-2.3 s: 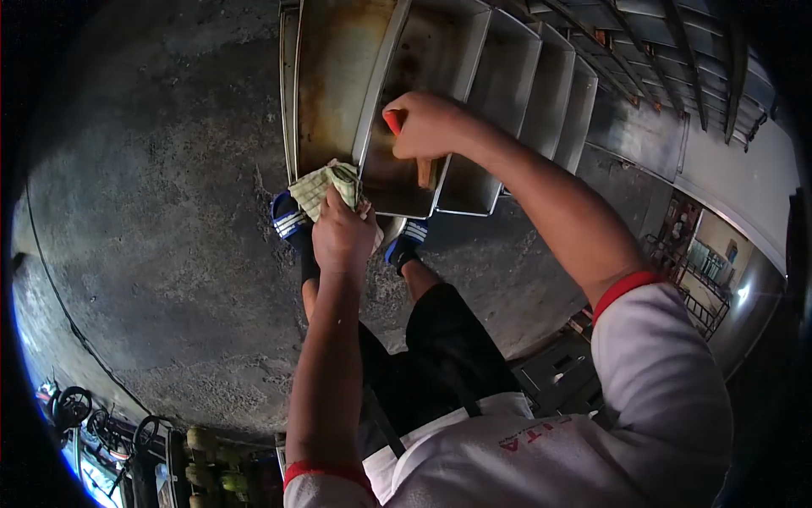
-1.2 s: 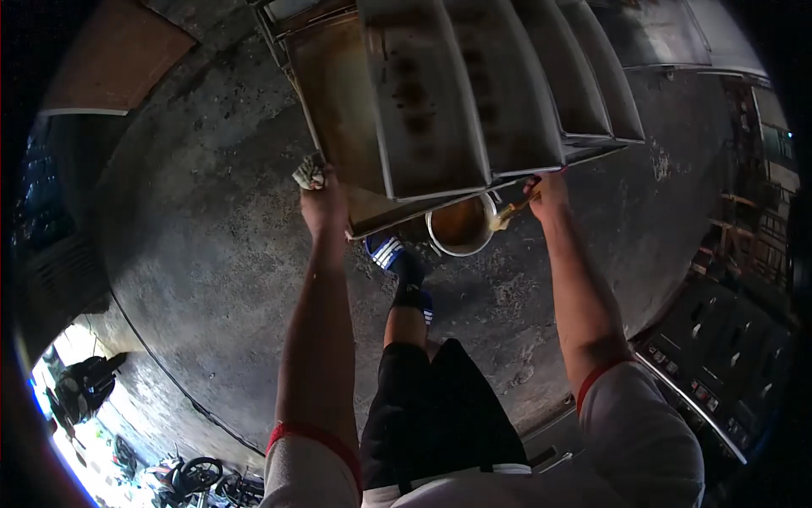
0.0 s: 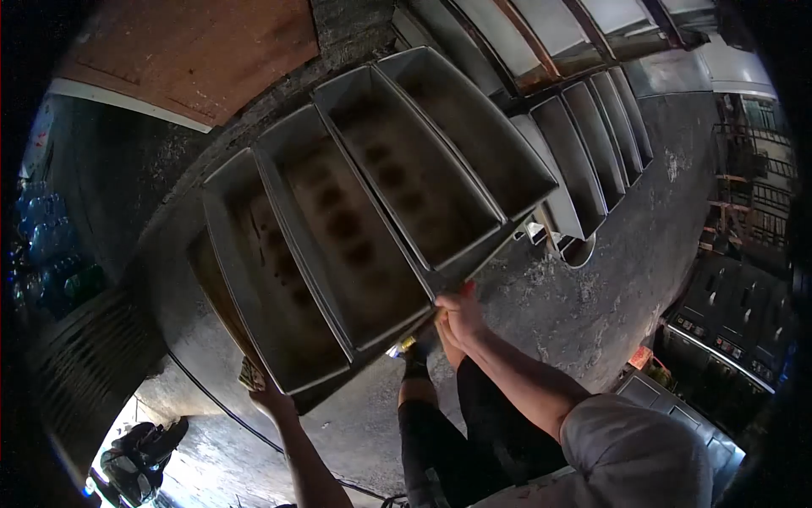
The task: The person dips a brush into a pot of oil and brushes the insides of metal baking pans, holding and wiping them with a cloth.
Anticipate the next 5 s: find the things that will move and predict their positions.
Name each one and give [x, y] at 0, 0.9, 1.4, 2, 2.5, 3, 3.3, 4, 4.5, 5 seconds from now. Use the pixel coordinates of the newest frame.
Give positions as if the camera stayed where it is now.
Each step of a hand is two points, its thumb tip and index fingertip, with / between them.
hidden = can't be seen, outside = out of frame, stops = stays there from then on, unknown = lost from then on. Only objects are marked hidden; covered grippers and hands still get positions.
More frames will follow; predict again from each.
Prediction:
wooden brush with red-tipped handle: [414, 338] [371, 220] [325, 194] [320, 230] [292, 225] [527, 287] [591, 265] [584, 242] [644, 247] [655, 193]
folded checked cloth: [252, 376] [232, 249] [338, 312] [375, 351] [399, 371] [445, 404] [480, 411] [564, 347] [577, 331] [555, 342]
large browned metal tray: [349, 241] [323, 161] stops
metal loaf pan: [270, 267] [282, 169] [279, 165] [265, 188] [251, 199] stops
metal loaf pan: [343, 229] [316, 145] stops
metal loaf pan: [403, 171] [359, 120] stops
metal loaf pan: [467, 131] [398, 102] stops
left hand: [265, 369]/[260, 369] [233, 249]/[223, 254] [333, 315]/[330, 321] [374, 365]/[368, 362] [397, 386]/[391, 385] [438, 413]/[424, 407] [474, 413]/[461, 412] [569, 353]/[554, 355] [578, 337]/[568, 336] [556, 346]/[545, 344]
right hand: [437, 300]/[444, 290] [365, 198]/[370, 193] [278, 212]/[289, 205] [271, 207]/[279, 189] [291, 224]/[296, 220] [534, 300]/[526, 287] [592, 275]/[588, 263] [585, 248]/[585, 241] [658, 243]/[654, 240] [662, 200]/[662, 191]

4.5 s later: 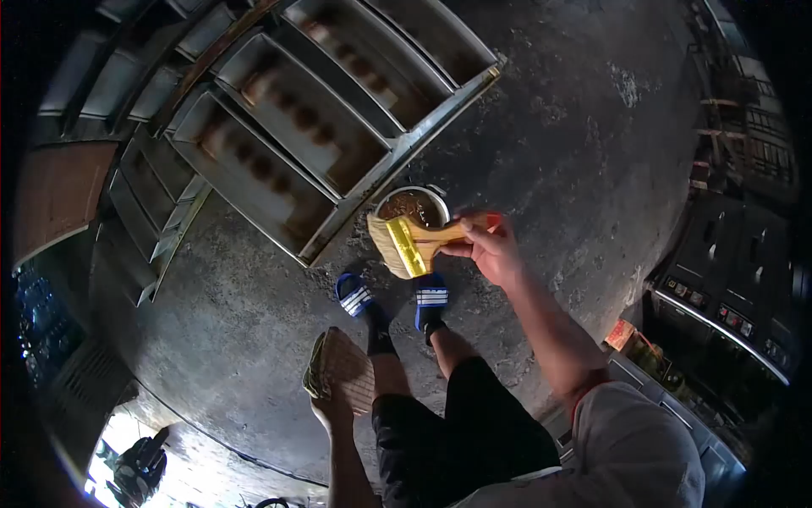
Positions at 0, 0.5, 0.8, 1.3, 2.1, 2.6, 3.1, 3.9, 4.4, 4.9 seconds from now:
wooden brush with red-tipped handle: [419, 239] [196, 188] [187, 104] [335, 147] [408, 216] [450, 206] [379, 51] outside [461, 54] [452, 47]
folded checked cloth: [339, 370] [296, 382] [321, 389] [445, 330] [476, 327] [483, 307] [527, 245] [494, 148] [479, 100] [457, 108]
metal loaf pan: [438, 32] [438, 32] [438, 32] [438, 32] [438, 32] [438, 32] [438, 32] [438, 32] [412, 20] [401, 18]
left hand: [331, 380]/[323, 375] [292, 388]/[288, 383] [318, 398]/[309, 391] [444, 346]/[431, 345] [480, 342]/[466, 336] [483, 325]/[473, 322] [533, 273]/[521, 266] [501, 157]/[491, 158] [462, 99]/[467, 101] [454, 95]/[458, 97]
right hand: [465, 223]/[457, 218] [214, 189]/[211, 171] [218, 99]/[210, 77] [339, 150]/[326, 143] [414, 219]/[411, 213] [471, 158]/[465, 167] [383, 50]/[378, 40] outside [463, 56]/[452, 54] [444, 50]/[445, 47]

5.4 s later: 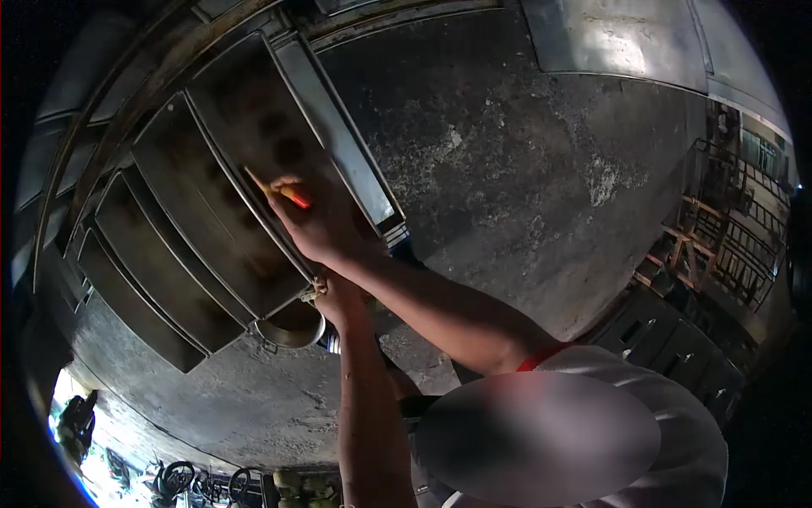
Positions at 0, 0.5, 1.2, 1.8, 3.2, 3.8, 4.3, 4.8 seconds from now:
wooden brush with red-tipped handle: [277, 190] [236, 120] [184, 83] [295, 128] [254, 276] [271, 279] [267, 279] [229, 227]
folded checked cloth: [316, 291] [353, 276] [355, 269] [355, 272] [340, 334] [286, 318] [267, 319] [278, 319]
metal loaf pan: [269, 137] [277, 159] [286, 155] [297, 172] [290, 159] stops
left hand: [333, 265]/[338, 260] [334, 270]/[338, 268] [339, 258]/[346, 265] [338, 261]/[343, 262] [336, 341]/[330, 330] [275, 313]/[281, 311] stops
right hand: [280, 195]/[285, 185] [229, 138]/[229, 129] [203, 99]/[191, 96] [263, 128]/[259, 110] [254, 281]/[247, 272] [270, 290]/[262, 281] [254, 279]/[257, 266] [212, 239]/[218, 227]

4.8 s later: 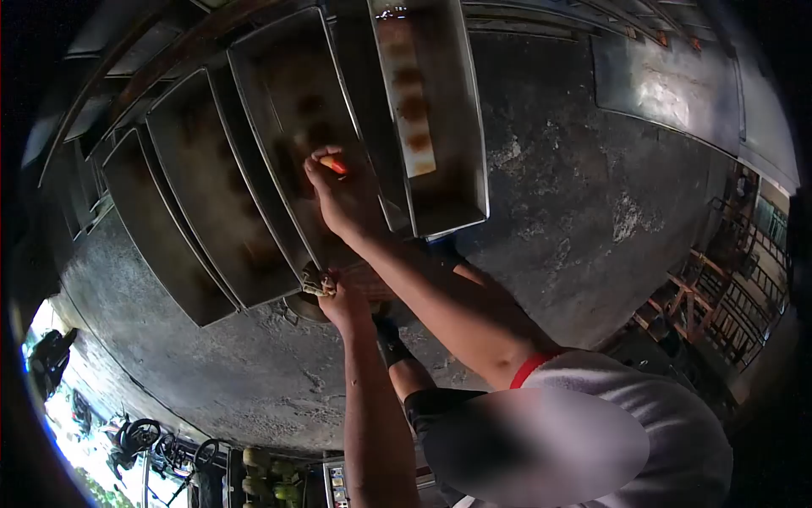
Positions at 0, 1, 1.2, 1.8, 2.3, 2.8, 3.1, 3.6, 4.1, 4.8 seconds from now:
wooden brush with red-tipped handle: [330, 163] [240, 67] [270, 88] [349, 148] [350, 225] [214, 288] [202, 157] [256, 297] [256, 288] [168, 194]
folded checked cloth: [335, 282] [347, 275] [347, 275] [350, 277] [356, 270] [362, 316] [301, 375] [277, 330] stops
metal loaf pan: [222, 190] [222, 190] [222, 190] [222, 190] [222, 190] [222, 190] [222, 190] [229, 216] [225, 201] [205, 214]
metal loaf pan: [304, 133] [321, 146] [318, 157] [344, 162] [349, 143] [346, 129] stops
left hand: [336, 269]/[344, 270] [339, 263]/[339, 260] [337, 262]/[340, 261] [334, 262]/[346, 264] [345, 258]/[353, 262] [346, 326]/[349, 316] [292, 382]/[297, 373] [262, 322]/[271, 315] [272, 314]/[279, 312] [267, 313]/[271, 315]
right hand: [306, 170]/[316, 160] [229, 73]/[222, 68] [253, 84]/[248, 67] [326, 141]/[325, 124] [361, 231]/[358, 221] [235, 300]/[228, 292] [205, 178]/[199, 172] [259, 302]/[251, 289] [246, 289]/[258, 280] [169, 206]/[174, 196]

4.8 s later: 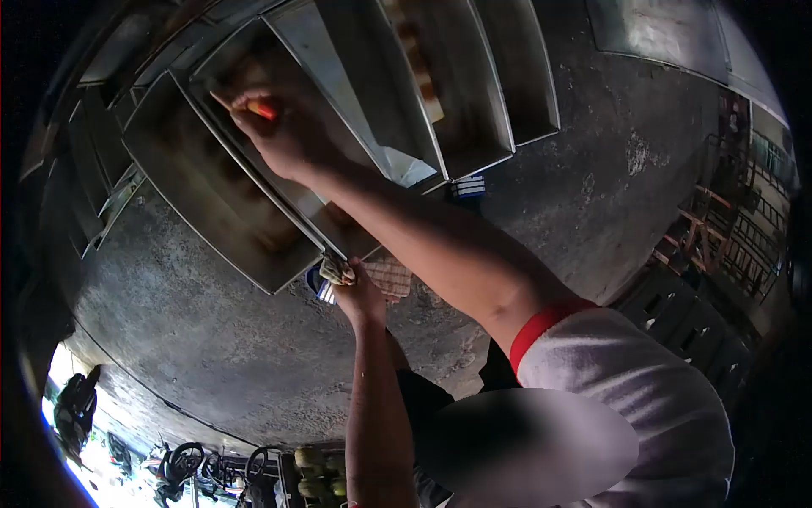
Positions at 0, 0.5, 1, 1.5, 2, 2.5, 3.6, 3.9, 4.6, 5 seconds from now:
wooden brush with red-tipped handle: [244, 105] [261, 102] [274, 73] [356, 92] [375, 174] [395, 172] [273, 268] [265, 255] [211, 203] [228, 226]
folded checked cloth: [362, 274] [364, 269] [358, 270] [363, 262] [361, 261] [361, 249] [290, 299] [280, 290] [274, 285] [274, 284]
metal loaf pan: [213, 188] [213, 188] [213, 188] [213, 188] [213, 188] [213, 188] [235, 193] [235, 191] [220, 177] [224, 183]
metal loaf pan: [285, 133] [298, 144] [311, 140] [352, 137] [356, 130] [358, 121] [360, 113] stops
left hand: [352, 257]/[354, 260] [356, 258]/[350, 259] [354, 259]/[349, 261] [353, 243]/[350, 251] [353, 241]/[350, 246] [366, 243]/[363, 248] [283, 294]/[285, 289] [287, 285]/[279, 283] stops
right hand: [244, 119]/[249, 108] [274, 103]/[266, 106] [266, 82]/[265, 62] [334, 87]/[339, 68] [358, 162]/[359, 149] [387, 177]/[388, 165] [265, 268]/[261, 253] [265, 256]/[269, 242] [192, 210]/[196, 199] [222, 214]/[216, 211]

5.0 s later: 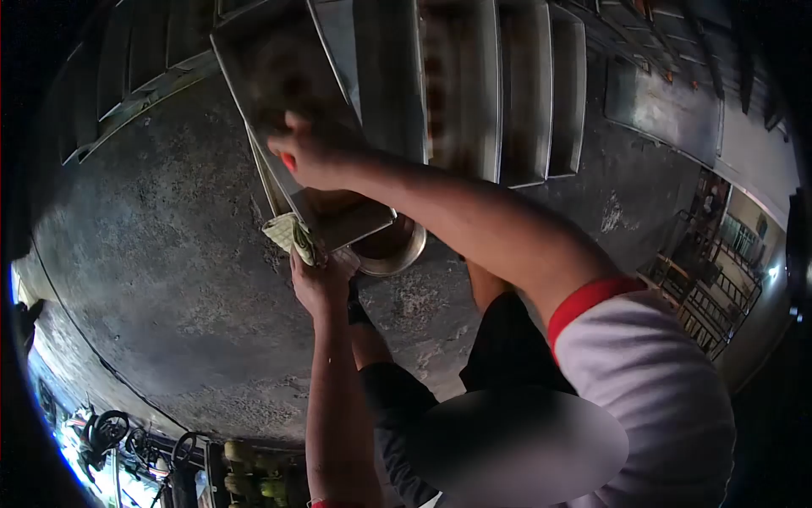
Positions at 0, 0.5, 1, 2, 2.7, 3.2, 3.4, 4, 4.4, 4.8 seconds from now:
wooden brush with red-tipped handle: [287, 159] [319, 101] [357, 47] [370, 200] [507, 264] [433, 243] [408, 312] [144, 393] [81, 260] [107, 167]
folded checked cloth: [299, 240] [293, 240] [295, 237] [304, 233] [244, 282] [231, 194] [192, 260] [57, 353] [39, 237] [45, 203]
large grey metal tray: [400, 95] [400, 95] [400, 95] [400, 95] [400, 95] [395, 130] [370, 190] [82, 283] [88, 154] [110, 51]
metal loaf pan: [298, 114] [315, 126] [356, 141] [369, 129] [362, 120] [349, 140] [299, 184] [37, 276] [50, 154] [75, 72]
metal loaf pan: [459, 86] [459, 86] [459, 86] [459, 86] [459, 86] [461, 126] [427, 166] [51, 249] [76, 119] [105, 39]
metal loaf pan: [524, 91] [524, 91] [524, 91] [524, 91] [524, 91] [532, 136] [514, 184] [51, 219] [98, 79] [139, 4]
metal loaf pan: [566, 91] [566, 91] [566, 91] [566, 91] [566, 91] [576, 134] [568, 183] [70, 172] [129, 38] outside
left hand: [319, 248]/[304, 239] [320, 249]/[309, 237] [320, 243]/[307, 231] [333, 240]/[306, 218] [244, 294]/[229, 280] [256, 201]/[253, 209] [212, 271]/[209, 275] [66, 358]/[65, 350] [43, 240]/[47, 242] [39, 200]/[41, 205]
right hand: [286, 144]/[279, 139] [236, 35]/[224, 34] [351, 49]/[350, 42] [364, 194]/[369, 182] [506, 213]/[510, 204] [466, 211]/[469, 208] [443, 280]/[448, 277] [147, 365]/[156, 350] [86, 210]/[93, 204] [108, 123]/[131, 109]

